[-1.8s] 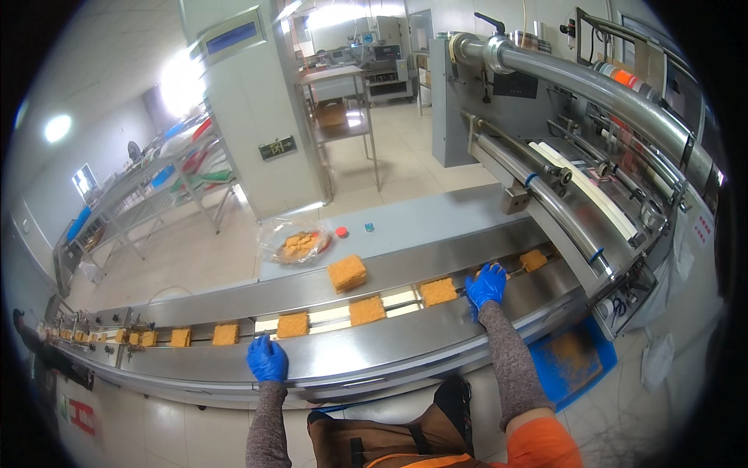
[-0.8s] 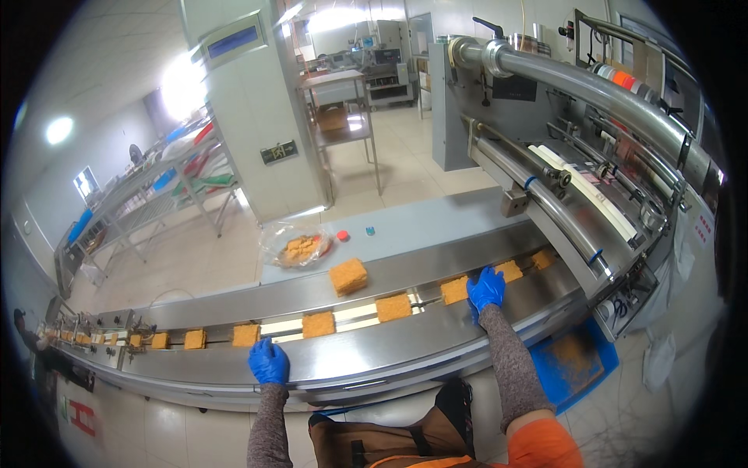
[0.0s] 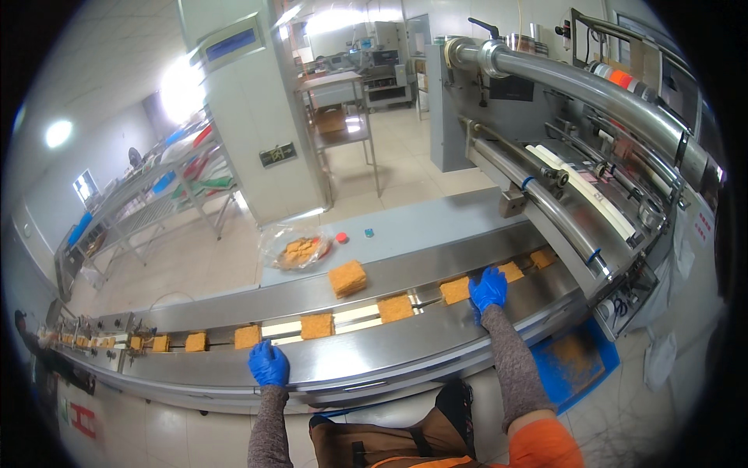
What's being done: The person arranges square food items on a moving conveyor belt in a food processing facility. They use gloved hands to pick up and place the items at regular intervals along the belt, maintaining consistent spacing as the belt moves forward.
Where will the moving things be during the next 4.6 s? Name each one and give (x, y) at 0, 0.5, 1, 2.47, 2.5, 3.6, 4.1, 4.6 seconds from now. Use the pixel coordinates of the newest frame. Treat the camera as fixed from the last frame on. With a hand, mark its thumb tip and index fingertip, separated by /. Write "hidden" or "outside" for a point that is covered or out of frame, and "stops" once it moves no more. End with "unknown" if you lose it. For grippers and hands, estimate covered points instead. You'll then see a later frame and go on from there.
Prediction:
right hand: (469, 282)/(490, 268) (470, 282)/(492, 265) (467, 283)/(481, 280) (472, 283)/(488, 274) (471, 284)/(487, 276) (479, 280)/(498, 268) (479, 281)/(493, 274) (483, 280)/(505, 266)

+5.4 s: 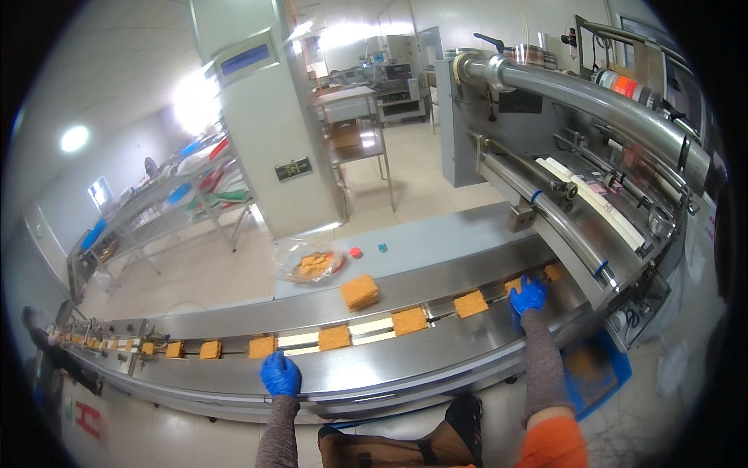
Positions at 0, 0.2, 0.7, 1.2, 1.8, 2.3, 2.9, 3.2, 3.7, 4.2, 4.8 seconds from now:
left hand: (286, 360)/(283, 356) (281, 364)/(279, 359) (280, 361)/(279, 357) (282, 361)/(280, 356) (283, 362)/(281, 358) (285, 362)/(282, 358) (285, 362)/(282, 357) (285, 362)/(282, 357) (284, 363)/(282, 357) (283, 363)/(281, 357) (272, 377)/(267, 367)
right hand: (510, 289)/(525, 273) (498, 291)/(509, 283) (485, 295)/(496, 286) (476, 300)/(486, 296) (476, 300)/(492, 286) (473, 303)/(485, 297) (475, 301)/(493, 288) (473, 302)/(489, 293) (496, 295)/(522, 276) (509, 288)/(525, 273) (559, 265)/(563, 260)

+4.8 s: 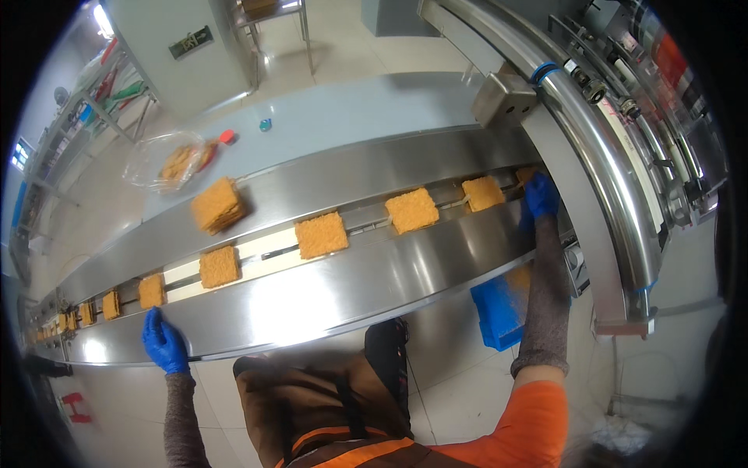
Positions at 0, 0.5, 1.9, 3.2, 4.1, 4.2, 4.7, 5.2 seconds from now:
upper stack of square orange crackers: (215, 204) (215, 204) (215, 204) (215, 204) (191, 213) (203, 205) (218, 211) (236, 219)
left hand: (162, 324)/(155, 311) (162, 321)/(156, 307) (171, 313)/(167, 305) (182, 331)/(170, 315) (174, 338)/(162, 325) (174, 337)/(162, 324) (173, 337)/(162, 324) (165, 319)/(155, 308)
right hand: (526, 176)/(531, 170) (517, 176)/(527, 172) (408, 203)/(416, 186) (362, 194)/(375, 159) (217, 224)/(206, 181) (228, 216)/(217, 171) (246, 229)/(228, 169) (221, 253)/(211, 213)

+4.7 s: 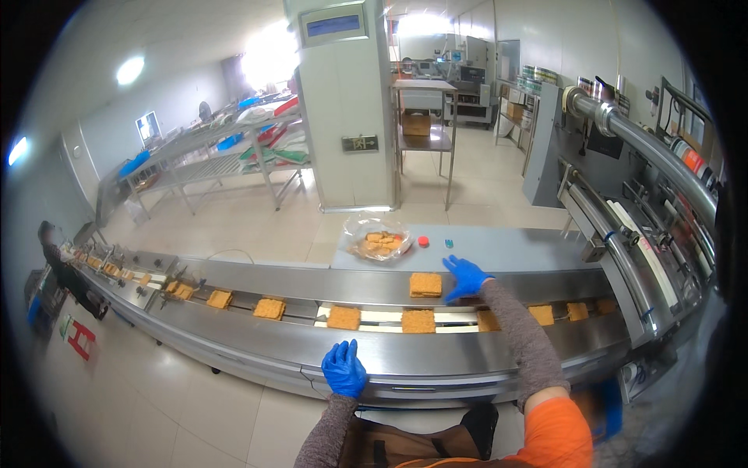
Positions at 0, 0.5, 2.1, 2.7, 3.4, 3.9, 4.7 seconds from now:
upper stack of square orange crackers: (455, 279) (474, 286) stops
lower stack of square orange crackers: (425, 284) (419, 293) (465, 343) (462, 343) (455, 343) (496, 321) hidden
square orange cracker: hidden (250, 303) (401, 297) (409, 287) stops
square orange cracker: hidden hidden hidden hidden (182, 287) (182, 287) (350, 317)
left hand: (353, 358)/(354, 344) (358, 341)/(352, 329) (412, 302)/(383, 281) (458, 345)/(465, 310) (441, 353)/(457, 321) (398, 301)/(405, 264) (336, 322)/(315, 310)
right hand: (450, 301)/(445, 259) (420, 313)/(417, 284) (458, 359)/(473, 325) (456, 359)/(475, 324) (457, 363)/(473, 325) (467, 353)/(480, 326) (512, 318)/(523, 312)

